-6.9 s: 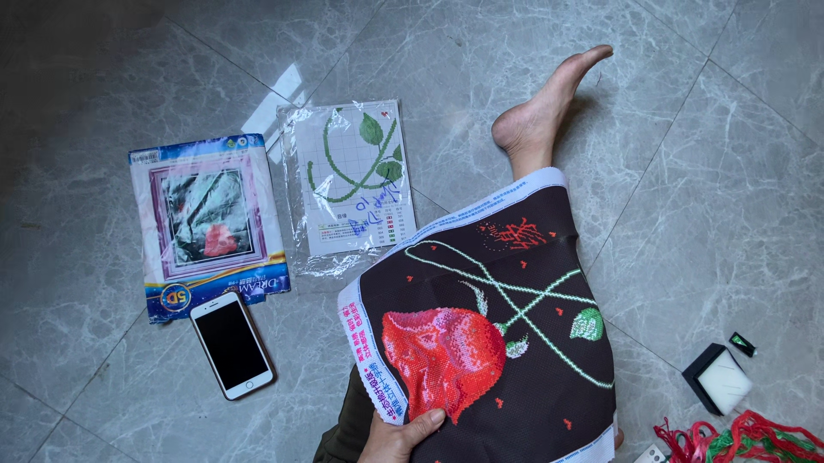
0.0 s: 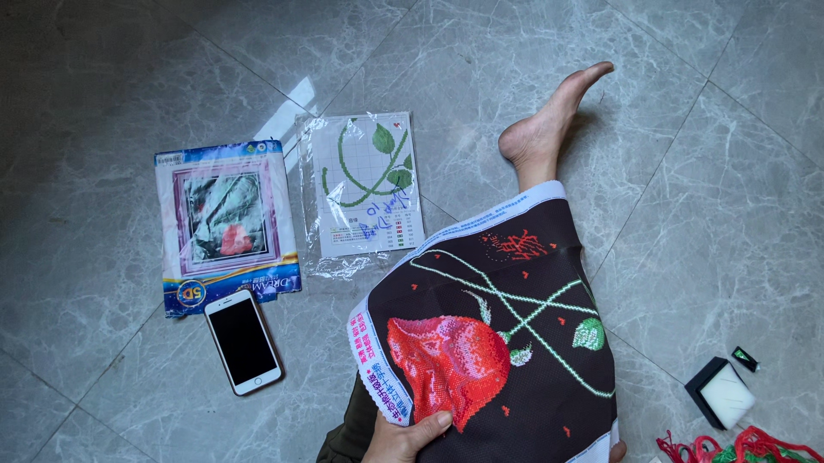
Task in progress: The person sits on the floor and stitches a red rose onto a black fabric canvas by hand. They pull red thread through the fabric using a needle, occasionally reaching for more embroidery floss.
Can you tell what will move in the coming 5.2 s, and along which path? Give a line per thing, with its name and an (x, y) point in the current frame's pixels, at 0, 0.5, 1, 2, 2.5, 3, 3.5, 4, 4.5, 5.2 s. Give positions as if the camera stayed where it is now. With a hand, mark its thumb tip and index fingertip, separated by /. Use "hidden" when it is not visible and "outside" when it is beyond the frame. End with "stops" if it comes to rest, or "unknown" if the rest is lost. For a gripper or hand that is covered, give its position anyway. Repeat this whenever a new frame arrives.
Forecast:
sewing needle with red thread: hidden hidden hidden (446, 385) (482, 375) (640, 379) (442, 405) (474, 396) (478, 384) (654, 268)
left hand: (449, 416)/(435, 370) (450, 415)/(433, 376) (442, 408)/(422, 372) (433, 398)/(422, 360) (437, 401)/(421, 371) (432, 396)/(420, 366) (425, 401)/(415, 366) stops

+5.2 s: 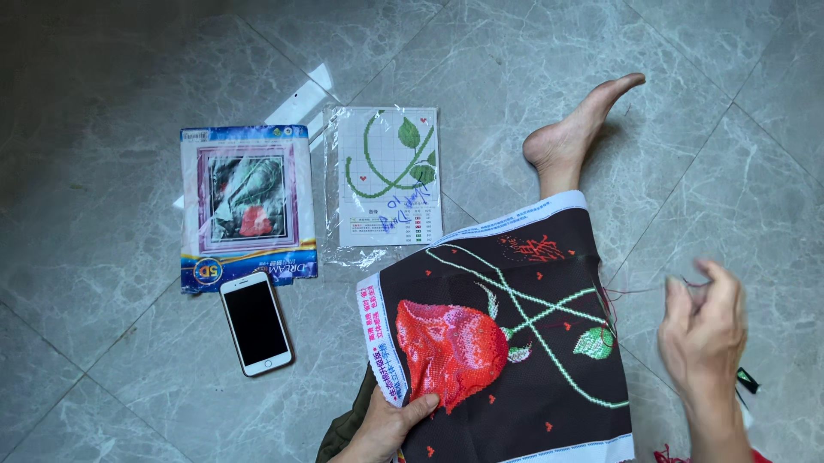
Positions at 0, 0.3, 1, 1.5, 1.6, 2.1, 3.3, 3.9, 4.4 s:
sewing needle with red thread: (675, 282) (475, 411) (454, 408) (457, 408) (447, 412) stops
left hand: (439, 397)/(426, 361) (447, 410)/(435, 363) (443, 408)/(430, 370) (440, 405)/(431, 365) (440, 406)/(430, 364) (440, 405)/(427, 364) (439, 409)/(430, 370) (439, 409)/(430, 368) (445, 414)/(431, 376)
right hand: (667, 289)/(690, 268) (488, 407)/(489, 405) (470, 416)/(459, 402) (465, 412)/(461, 401) (453, 414)/(451, 401) (457, 414)/(458, 411) (466, 420)/(456, 406) (467, 420)/(456, 406) (450, 410)/(457, 424)

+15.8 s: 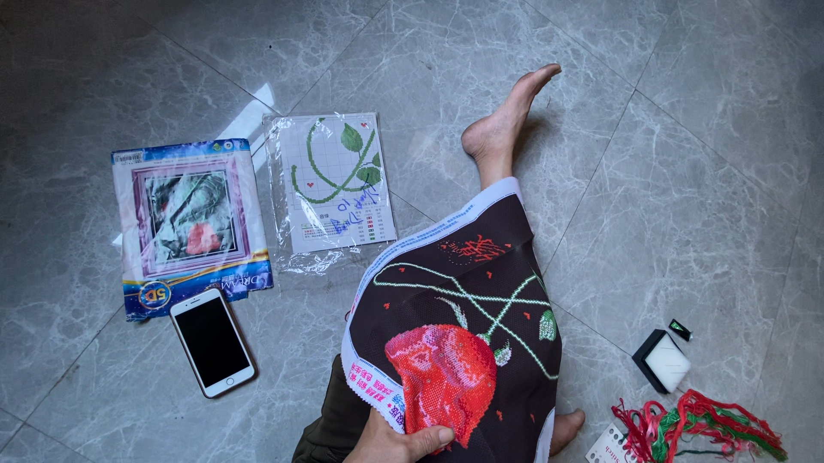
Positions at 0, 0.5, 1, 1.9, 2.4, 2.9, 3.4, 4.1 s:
black rose-pattern embroidery canvas: (461, 332) (462, 332) (459, 335) (456, 315) stops
sewing needle with red thread: hidden hidden hidden hidden (430, 410) (607, 188) (538, 288) (444, 427)
left hand: (452, 432)/(443, 387) (454, 432)/(441, 382) (441, 414)/(425, 367) (431, 410)/(418, 368) (427, 414)/(418, 366) (425, 418)/(415, 381) (431, 422)/(419, 381) (431, 424)/(422, 377)

